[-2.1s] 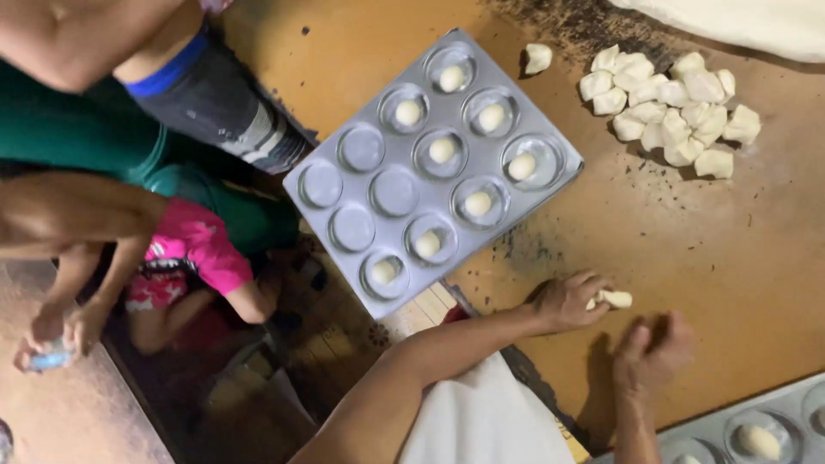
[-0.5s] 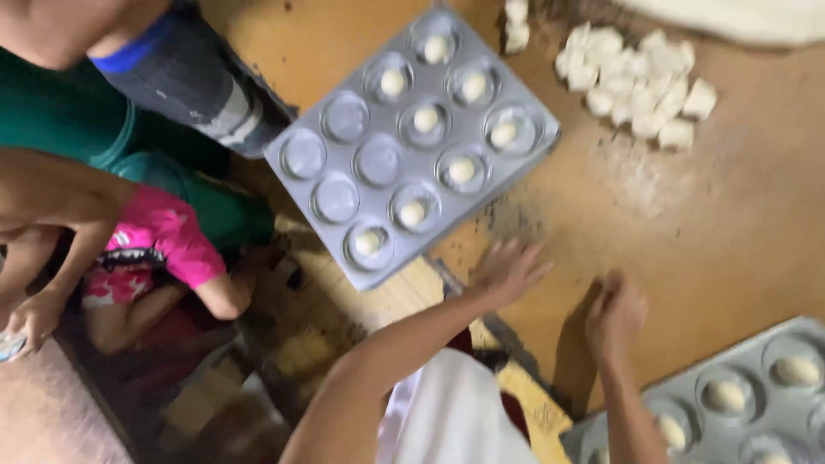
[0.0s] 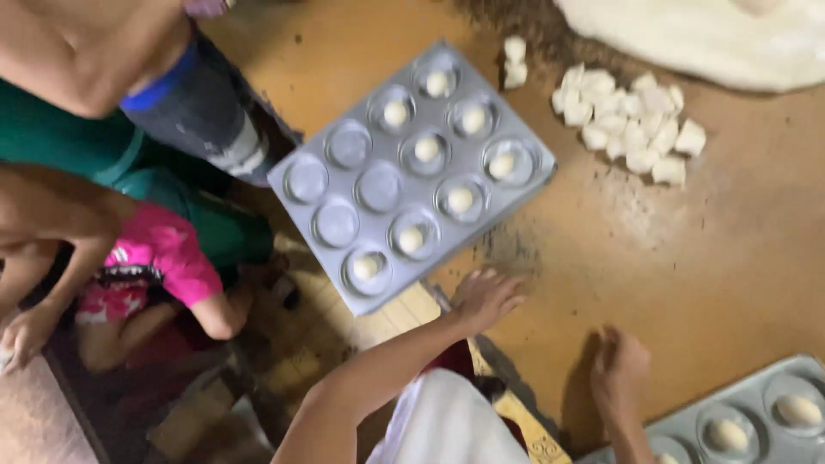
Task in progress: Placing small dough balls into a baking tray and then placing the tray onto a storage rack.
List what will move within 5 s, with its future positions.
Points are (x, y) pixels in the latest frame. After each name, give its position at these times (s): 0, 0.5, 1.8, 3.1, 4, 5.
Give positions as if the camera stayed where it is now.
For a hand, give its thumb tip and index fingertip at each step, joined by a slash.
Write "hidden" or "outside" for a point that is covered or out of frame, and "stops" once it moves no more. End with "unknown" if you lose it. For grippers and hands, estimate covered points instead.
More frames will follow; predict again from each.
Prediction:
left hand: (531, 292)/(534, 270) (534, 274)/(541, 258) (538, 278)/(552, 269) (568, 90)/(557, 77) (519, 289)/(532, 270) (543, 272)/(539, 253)
right hand: (605, 330)/(612, 321) (621, 316)/(620, 314) (610, 284)/(611, 279) (602, 274)/(616, 270) (569, 343)/(582, 329) (597, 298)/(604, 295)

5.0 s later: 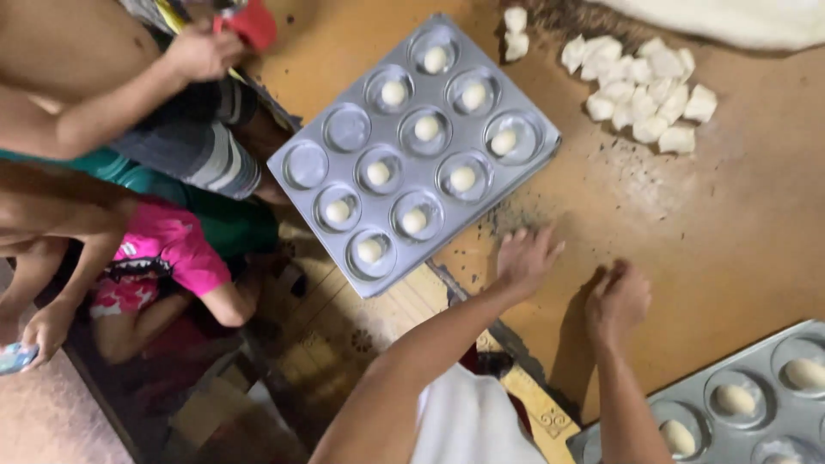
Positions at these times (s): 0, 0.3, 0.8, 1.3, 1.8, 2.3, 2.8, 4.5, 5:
metal twelve-cup baking tray: (728, 410) (728, 410) (728, 410) (728, 410) (728, 410) (728, 410) hidden (495, 169) (634, 217)
small dough ball: hidden hidden hidden hidden hidden (535, 229) (290, 152) hidden hidden
left hand: (556, 246)/(551, 227) (552, 248)/(553, 230) (577, 243)/(571, 221) (583, 237)/(584, 215) (562, 236)/(571, 219) (536, 248)/(551, 236) (297, 158)/(280, 141) unknown
right hand: (611, 270)/(617, 267) (609, 293)/(617, 282) (622, 261)/(626, 256) (629, 246)/(628, 245) (622, 244)/(618, 249) (619, 249)/(627, 240) (372, 141)/(367, 118) outside outside

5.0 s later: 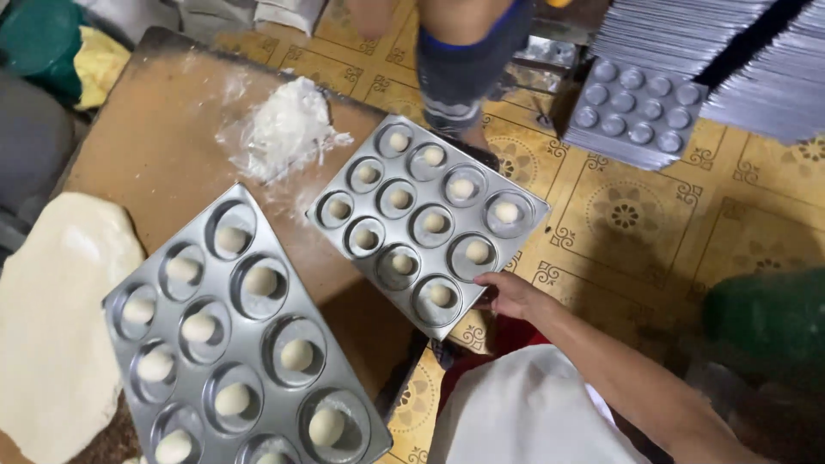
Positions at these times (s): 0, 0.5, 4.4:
metal twelve-cup baking tray: hidden (511, 187) outside
metal twelve-cup baking tray: (232, 354) (382, 213) hidden
small dough ball: hidden (598, 203) outside
small dough ball: hidden (533, 178) outside
small dough ball: hidden (572, 245) outside
small dough ball: hidden (517, 211) outside
right hand: (475, 279)/(471, 273) (598, 238)/(578, 236) unknown

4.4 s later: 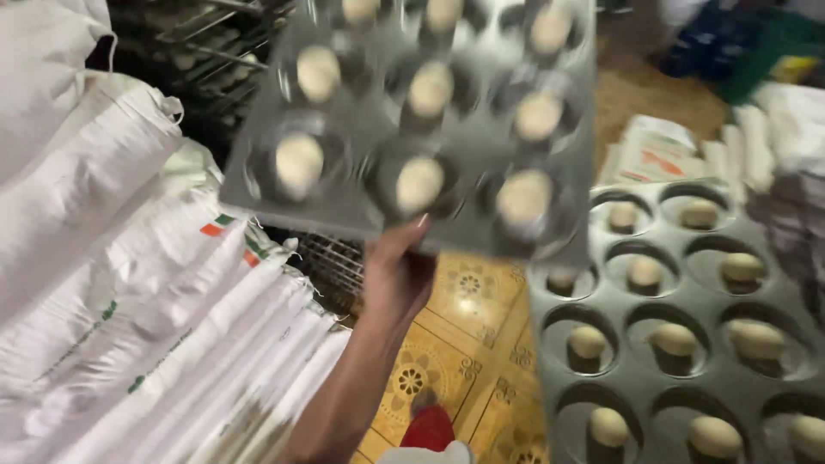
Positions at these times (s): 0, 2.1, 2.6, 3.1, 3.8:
left hand: (429, 207)/(432, 204) (453, 366)/(445, 384) (395, 380)/(384, 389) outside outside

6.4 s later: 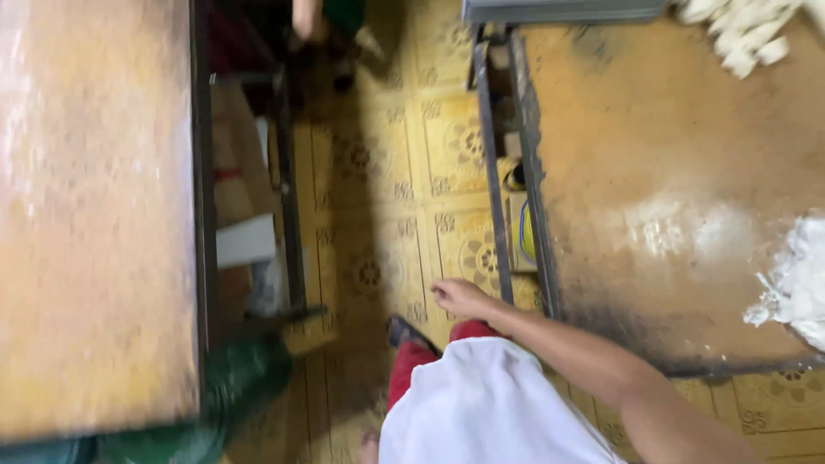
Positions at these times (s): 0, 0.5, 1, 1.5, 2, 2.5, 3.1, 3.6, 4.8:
stack of metal baking trays: (567, 10) (567, 10) (567, 10) (567, 10) outside outside stops
small dough ball: hidden hidden hidden hidden hidden (689, 29) (611, 94) hidden hidden
small dough ball: hidden hidden hidden hidden hidden (715, 25) (631, 142) hidden hidden
small dough ball: hidden hidden hidden hidden hidden (702, 29) (616, 117) stops
left hand: (368, 414)/(361, 410) (319, 219)/(320, 217) (592, 78)/(593, 78) outside outside outside (624, 82)/(639, 77) (581, 79)/(590, 82) (620, 68)/(624, 70)
right hand: (436, 298)/(431, 292) (516, 189)/(514, 182) (653, 134)/(671, 128) (655, 110)/(683, 111) outside (691, 34)/(713, 35) (617, 148)/(633, 149) (597, 213)/(601, 219) (631, 203)/(632, 204)

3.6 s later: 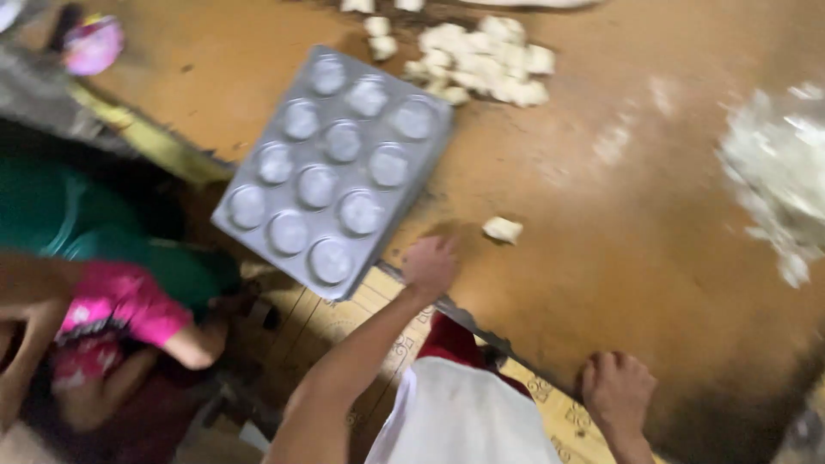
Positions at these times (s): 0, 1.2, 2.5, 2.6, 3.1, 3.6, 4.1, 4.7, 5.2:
small dough ball: hidden hidden hidden hidden hidden (442, 161) (396, 88) (413, 115) (413, 115)
small dough ball: hidden hidden hidden hidden hidden (580, 218) (492, 190) (390, 157) (390, 157)
small dough ball: (501, 229) (501, 229) (501, 229) (501, 229) (501, 229) (501, 229) (501, 229) (525, 235) hidden
small dough ball: hidden hidden (454, 93) (454, 93) (454, 93) (454, 93) (454, 93) (469, 154) hidden
left hand: (453, 257)/(460, 246) (473, 232)/(473, 214) (491, 191)/(486, 175) (496, 177)/(492, 165) (521, 145)/(519, 131) (443, 159)/(437, 141) (395, 69)/(389, 51) (466, 152)/(460, 144) (501, 218)/(483, 209)
right hand: (596, 356)/(603, 352) (600, 290)/(601, 287) (601, 233)/(599, 233) (606, 226)/(607, 225) (607, 192)/(609, 188) (579, 204)/(579, 198) (403, 105)/(406, 86) (529, 225)/(530, 218) (583, 257)/(589, 255)

